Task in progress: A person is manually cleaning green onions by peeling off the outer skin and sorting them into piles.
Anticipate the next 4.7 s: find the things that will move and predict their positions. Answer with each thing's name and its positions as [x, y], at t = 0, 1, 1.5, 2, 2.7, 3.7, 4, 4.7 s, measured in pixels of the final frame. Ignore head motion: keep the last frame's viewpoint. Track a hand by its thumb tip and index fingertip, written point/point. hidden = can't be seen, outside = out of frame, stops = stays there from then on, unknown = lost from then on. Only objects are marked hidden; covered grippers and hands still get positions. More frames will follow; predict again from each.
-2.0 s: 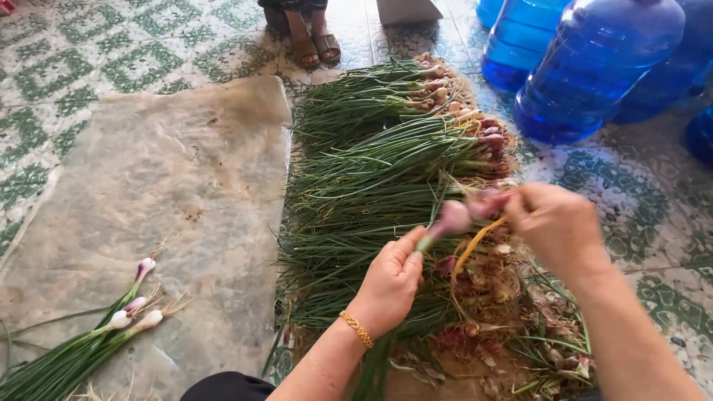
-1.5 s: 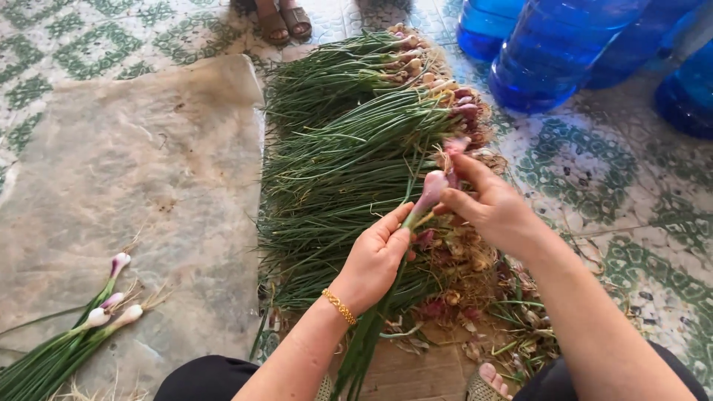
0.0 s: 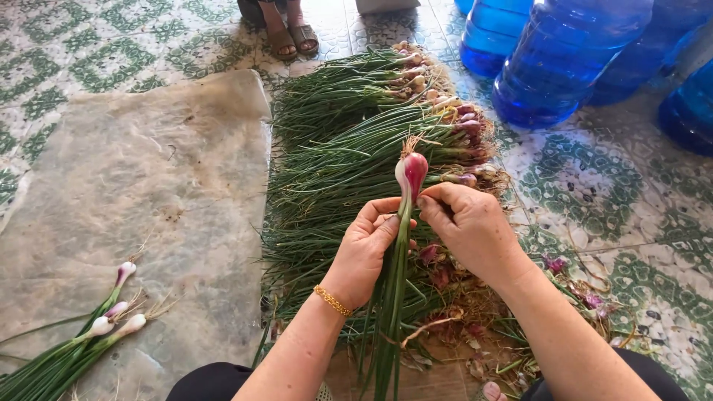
green onion with purple double bulb: [400, 254] [397, 256] [390, 253] [387, 255] [389, 258] [389, 262] [389, 256] [385, 249]
left hand: [399, 215]/[403, 205] [395, 216]/[398, 210] [390, 211]/[390, 192] [391, 216]/[395, 193] [398, 215]/[387, 187] [402, 221]/[385, 191] [402, 220]/[383, 188] [394, 228]/[384, 194]
right hand: [422, 198]/[416, 197] [410, 210]/[408, 213] [408, 205]/[403, 201] [407, 205]/[409, 212] [404, 208]/[401, 206] [407, 206]/[406, 205] [408, 196]/[403, 195] [415, 193]/[415, 194]

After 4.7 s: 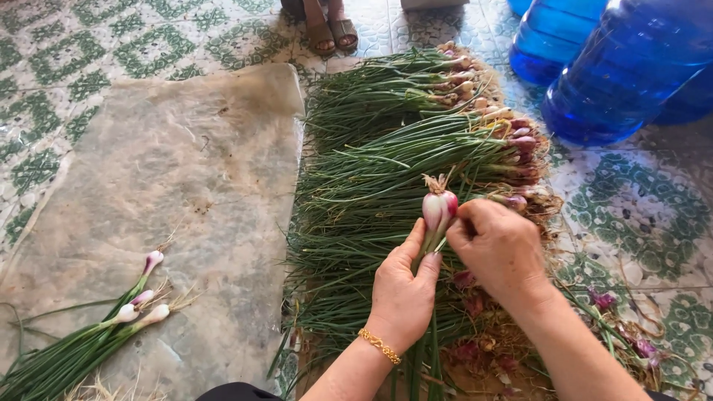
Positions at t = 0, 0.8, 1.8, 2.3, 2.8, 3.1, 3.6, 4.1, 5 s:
green onion with purple double bulb: [421, 278] [425, 274] [379, 266] [254, 258] [279, 259] [301, 234] [298, 243] [293, 250] [304, 249]
left hand: [434, 258]/[425, 217] [421, 219]/[418, 189] [373, 188]/[352, 167] [248, 159]/[230, 149] [252, 164]/[230, 156] [253, 165]/[232, 156] [251, 168]/[230, 161] [248, 170]/[231, 162] [260, 168]/[243, 166]
right hand: [461, 220]/[460, 220] [555, 258]/[540, 247] [453, 290]/[450, 285] [603, 360]/[594, 316] [499, 264]/[487, 249] [509, 255]/[507, 224] [497, 253]/[509, 254] [509, 259]/[502, 243] [410, 293]/[404, 279]

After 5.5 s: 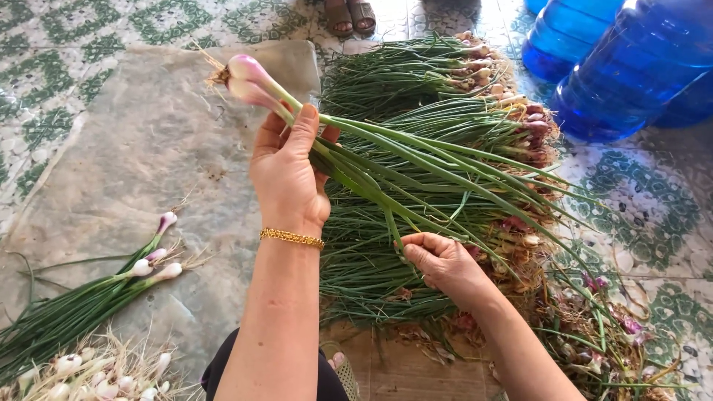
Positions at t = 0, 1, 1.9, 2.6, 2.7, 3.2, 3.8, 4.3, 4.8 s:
green onion with purple double bulb: [368, 158] [361, 159] [18, 219] [105, 306] stops
green onion with round bulb: hidden hidden hidden [453, 183] [453, 186] [504, 194] [652, 158] [486, 212] [462, 222]
left hand: [313, 105]/[292, 105] [304, 108]/[284, 104] [55, 288]/[41, 265] [376, 201]/[387, 173] [427, 213]/[439, 184] [490, 222]/[510, 193] [432, 273]/[427, 242] [498, 224]/[489, 205] [473, 207]/[473, 207]
right hand: [407, 249]/[400, 244] [453, 256]/[450, 259] [541, 307]/[559, 297] [509, 194]/[517, 182] [510, 197]/[520, 182] [568, 224]/[572, 217] outside [566, 132]/[573, 116] [518, 189]/[511, 190]

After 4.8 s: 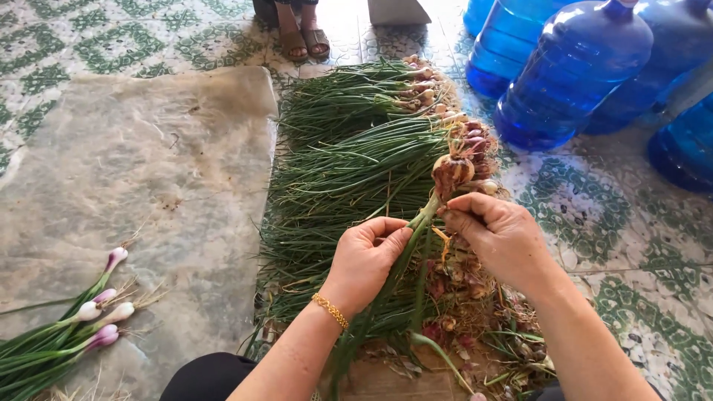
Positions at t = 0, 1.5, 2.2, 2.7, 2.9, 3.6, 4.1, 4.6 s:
green onion with round bulb: [403, 247] [392, 245] [384, 241] [395, 246] [393, 247] [387, 247] [376, 238] [371, 228]
left hand: [412, 232]/[414, 232] [392, 218]/[392, 214] [393, 209]/[390, 209] [401, 217]/[397, 215] [401, 220]/[396, 218] [389, 213]/[386, 211] [375, 204]/[373, 201] [362, 191]/[365, 190]
right hand: [450, 214]/[444, 214] [483, 211]/[481, 211] [452, 261]/[447, 277] [417, 235]/[423, 218] [413, 234]/[413, 228] [403, 242]/[404, 234] [447, 259]/[445, 272] [572, 335]/[570, 352]

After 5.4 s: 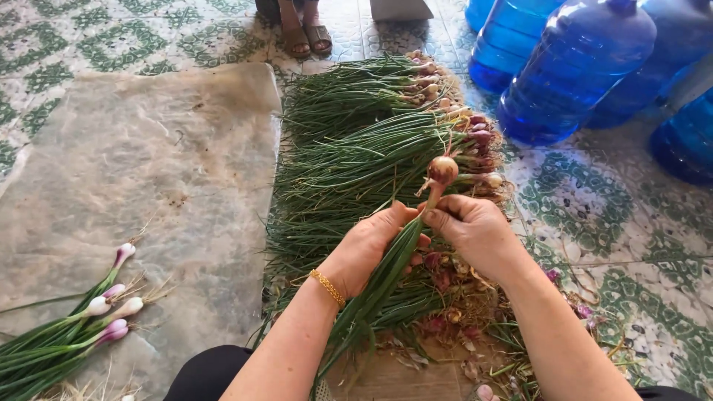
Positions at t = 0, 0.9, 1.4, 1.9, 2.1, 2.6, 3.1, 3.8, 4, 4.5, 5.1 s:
green onion with round bulb: [398, 258] [403, 257] [400, 268] [404, 263] [405, 265] [404, 252] [401, 259] [401, 260] [409, 262] [403, 263] [410, 269]
left hand: [408, 210]/[424, 219] [419, 224]/[429, 205] [414, 232]/[417, 202] [414, 237]/[415, 203] [417, 235]/[417, 204] [414, 232]/[415, 197] [422, 226]/[416, 197] [408, 218]/[413, 207] [419, 228]/[420, 204] [412, 225]/[423, 212] [419, 235]/[412, 202]
right hand: [423, 208]/[422, 216] [492, 239]/[503, 261] [429, 214]/[426, 215] [431, 213]/[429, 216] [433, 214]/[427, 216] [428, 205]/[426, 214] [446, 195]/[445, 203] [448, 205]/[430, 204] [423, 194]/[423, 209] [500, 174]/[501, 179] [445, 191]/[442, 198]

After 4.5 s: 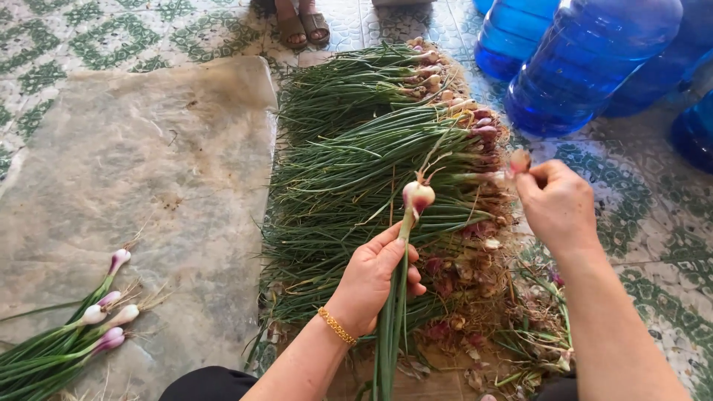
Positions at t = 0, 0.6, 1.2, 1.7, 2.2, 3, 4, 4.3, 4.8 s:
green onion with round bulb: [396, 281] [404, 286] [405, 290] [403, 291] [406, 295] [404, 296] [405, 301] stops
left hand: [405, 240]/[418, 224] [414, 250]/[407, 213] [419, 255]/[409, 212] [409, 249]/[412, 219] [418, 257]/[408, 209] [416, 251]/[411, 212] [421, 263]/[414, 218] [420, 264]/[425, 227] [423, 270]/[428, 230]
right hand: [502, 182]/[504, 188] [441, 201]/[439, 208] [420, 214]/[422, 224] [487, 200]/[480, 198] [419, 219]/[420, 233] [437, 222]/[428, 205] [435, 218]/[442, 222] [520, 180]/[519, 177] [464, 198]/[457, 203]

